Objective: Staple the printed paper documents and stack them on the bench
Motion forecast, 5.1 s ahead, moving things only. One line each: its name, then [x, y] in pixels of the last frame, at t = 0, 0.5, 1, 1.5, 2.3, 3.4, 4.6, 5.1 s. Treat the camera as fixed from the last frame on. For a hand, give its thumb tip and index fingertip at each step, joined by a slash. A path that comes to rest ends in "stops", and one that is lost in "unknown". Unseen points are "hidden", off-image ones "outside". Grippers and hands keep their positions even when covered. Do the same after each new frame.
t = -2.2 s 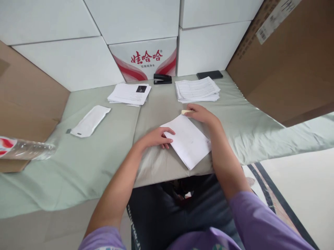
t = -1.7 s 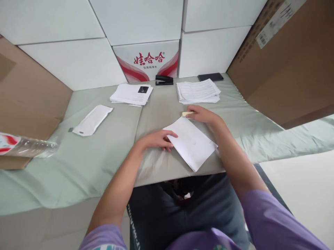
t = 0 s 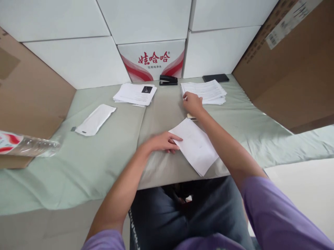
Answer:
white printed paper set: [195, 146] [196, 145] [196, 145] [196, 145] [156, 99] [174, 118] [196, 141] [198, 144]
left hand: [181, 149]/[183, 141] [183, 149]/[185, 141] [184, 150]/[186, 143] [183, 146]/[184, 134] [138, 113]/[130, 104] [159, 117]/[157, 116] [174, 132]/[176, 128] [175, 132]/[179, 127]
right hand: [186, 100]/[183, 99] [188, 101]/[183, 100] [190, 101]/[185, 98] [191, 98]/[187, 97] [190, 108]/[188, 103] [189, 114]/[188, 117] unknown

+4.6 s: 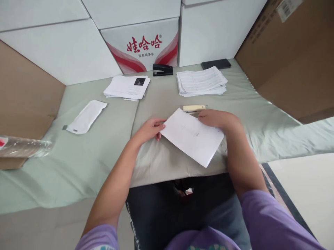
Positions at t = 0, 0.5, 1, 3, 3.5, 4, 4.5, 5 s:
white printed paper set: [192, 136] [195, 138] [194, 139] [194, 142] [194, 142] [194, 142] [196, 142] [193, 144]
cream stapler: [194, 108] [194, 108] [194, 108] hidden [201, 108] [201, 108] [195, 108] [194, 109]

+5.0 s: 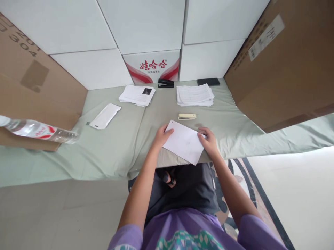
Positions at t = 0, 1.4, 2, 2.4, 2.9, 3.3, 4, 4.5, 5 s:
white printed paper set: [184, 142] [195, 91] stops
left hand: [173, 129]/[172, 129] [161, 127]/[163, 122] [161, 126]/[163, 122] [162, 125]/[161, 127] [157, 117]/[157, 123] [153, 103]/[149, 95] [143, 100]/[145, 100] [150, 102]/[148, 101] [149, 102]/[147, 101]
right hand: [199, 134]/[199, 130] [206, 84]/[205, 84] [204, 90]/[210, 82] [179, 117]/[178, 117] [160, 117]/[160, 116] stops

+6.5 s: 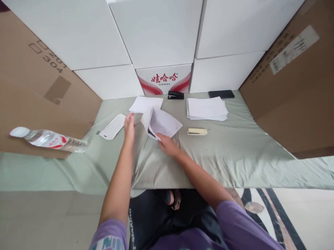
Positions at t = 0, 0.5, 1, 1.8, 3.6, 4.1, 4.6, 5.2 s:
printed sheets with black picture: [161, 123] [152, 128] [133, 140] [149, 146] [152, 140] [150, 147] stops
loose white printed sheets: [146, 104] [146, 104] [146, 104] [146, 104] [109, 99] [139, 107] stops
left hand: [132, 117]/[134, 114] [133, 119]/[134, 113] [125, 122]/[124, 120] [143, 117]/[143, 117] [91, 103]/[98, 93] [125, 106]/[128, 104] [139, 114]/[127, 110] [130, 104]/[130, 103]
right hand: [158, 141]/[150, 135] [156, 145]/[145, 140] [157, 151]/[156, 152] [154, 141]/[152, 139] [158, 135]/[155, 134] [156, 140]/[153, 139] stops

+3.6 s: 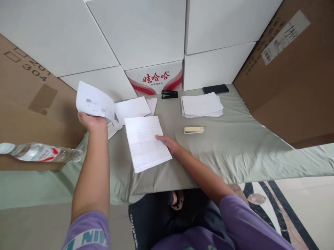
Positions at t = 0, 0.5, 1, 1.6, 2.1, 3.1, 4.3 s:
printed sheets with black picture: [147, 143] [145, 151] [143, 150] [144, 150] [162, 129] [152, 149] [157, 136]
loose white printed sheets: [99, 104] [133, 109] [136, 111] [135, 110] [129, 124] [149, 153] [156, 137]
left hand: [80, 110]/[87, 98] [118, 110]/[121, 107] [133, 116]/[120, 114] [123, 107]/[123, 106] [112, 125]/[114, 125] [137, 155]/[139, 155] [138, 134]/[137, 128]
right hand: [154, 137]/[150, 136] [152, 142]/[149, 141] [151, 141]/[148, 141] [152, 141]/[149, 140] [166, 128]/[162, 127] [161, 146]/[159, 139] [175, 132]/[174, 128]

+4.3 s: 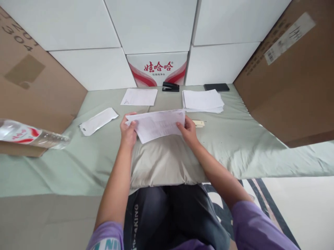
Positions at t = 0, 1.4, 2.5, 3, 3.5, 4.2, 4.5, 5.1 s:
printed sheets with black picture: [157, 125] [167, 126] [170, 138] [169, 145] [171, 151] [165, 162] [170, 159] [175, 152]
loose white printed sheets: [157, 125] [167, 126] [170, 138] [169, 145] [171, 151] [165, 162] [170, 159] [175, 152]
left hand: [137, 120]/[135, 116] [150, 125]/[152, 121] [147, 124]/[148, 124] [151, 124]/[152, 125] [159, 131]/[160, 130] [163, 132]/[166, 134] [169, 136]/[173, 133] [177, 132]/[181, 124]
right hand: [177, 122]/[175, 119] [192, 110]/[185, 116] [178, 129]/[178, 129] [174, 123]/[175, 122] [179, 127]/[178, 127] [170, 134]/[173, 138] [179, 132]/[180, 138] [189, 129]/[189, 132]

